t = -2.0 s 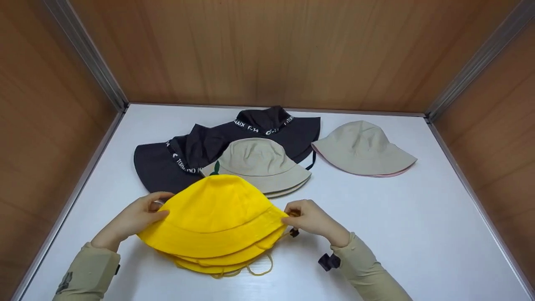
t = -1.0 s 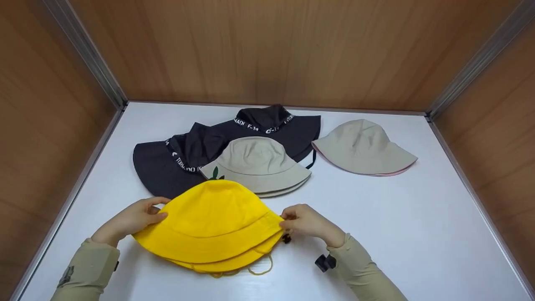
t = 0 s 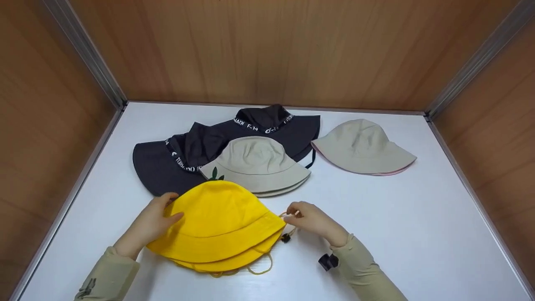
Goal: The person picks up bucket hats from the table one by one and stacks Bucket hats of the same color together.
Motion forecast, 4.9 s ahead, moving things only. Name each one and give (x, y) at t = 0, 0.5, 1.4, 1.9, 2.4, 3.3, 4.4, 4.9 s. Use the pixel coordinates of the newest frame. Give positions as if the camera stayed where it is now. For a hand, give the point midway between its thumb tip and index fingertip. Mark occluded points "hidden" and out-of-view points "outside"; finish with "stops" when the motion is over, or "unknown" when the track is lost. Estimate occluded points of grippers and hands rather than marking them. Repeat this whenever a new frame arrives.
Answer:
left hand: (177, 206) (223, 210) (300, 221) (298, 219) (298, 218) (295, 208) stops
right hand: (282, 218) (301, 219) (322, 221) (327, 208) (381, 179) (379, 171) (370, 158) (378, 159)

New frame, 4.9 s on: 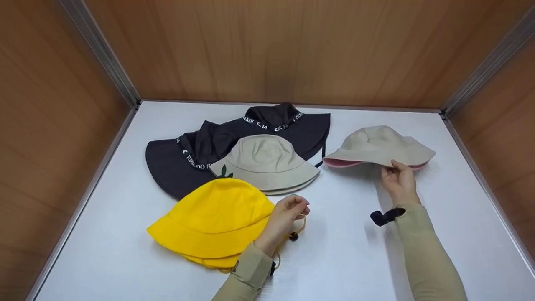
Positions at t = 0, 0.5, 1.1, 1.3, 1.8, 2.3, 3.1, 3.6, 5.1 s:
beige bucket hat with pink lining: (379, 148) (360, 150) (334, 171) (332, 175) (318, 193) (321, 211) (330, 211) (340, 209) (358, 215)
left hand: (303, 203) (298, 189) (303, 188) (301, 185) (297, 178) (300, 181) (299, 192) (298, 200) (308, 211)
right hand: (389, 158) (378, 162) (360, 173) (357, 177) (350, 188) (347, 192) (363, 205) (377, 205) (394, 214)

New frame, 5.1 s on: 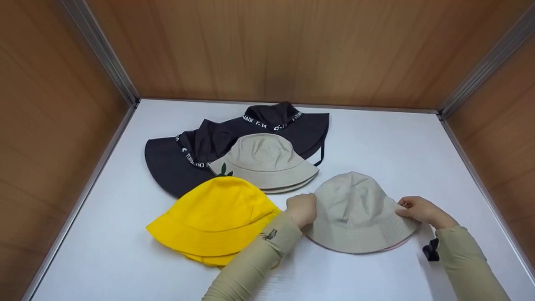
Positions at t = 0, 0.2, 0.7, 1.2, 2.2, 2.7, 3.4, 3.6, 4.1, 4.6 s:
left hand: (307, 209) (307, 211) (308, 213) (309, 214) (295, 216) (275, 222) stops
right hand: (393, 213) (396, 217) (402, 220) (400, 217) (379, 201) (351, 187) (314, 167) (309, 167) (303, 166) (304, 164)

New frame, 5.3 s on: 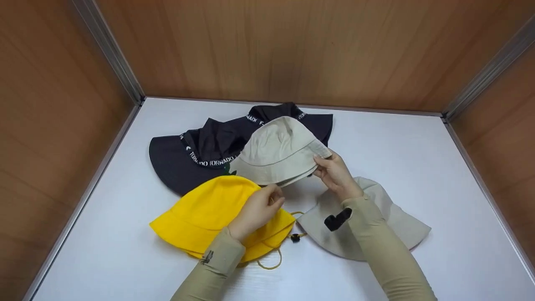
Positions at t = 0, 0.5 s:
plain beige bucket hat: (280, 153) (303, 164)
left hand: (279, 199) (256, 163)
right hand: (310, 152) (325, 156)

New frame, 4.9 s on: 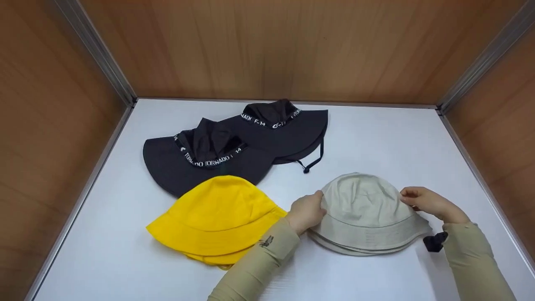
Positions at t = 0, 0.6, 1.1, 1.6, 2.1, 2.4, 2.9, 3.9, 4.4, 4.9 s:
left hand: (320, 202) (319, 205) (317, 211) (315, 213) (315, 215) (309, 213) (250, 215) (240, 231) stops
right hand: (396, 201) (389, 201) (391, 199) (380, 202) (370, 211) (368, 211) (368, 211) (331, 146) (321, 147) (317, 147)

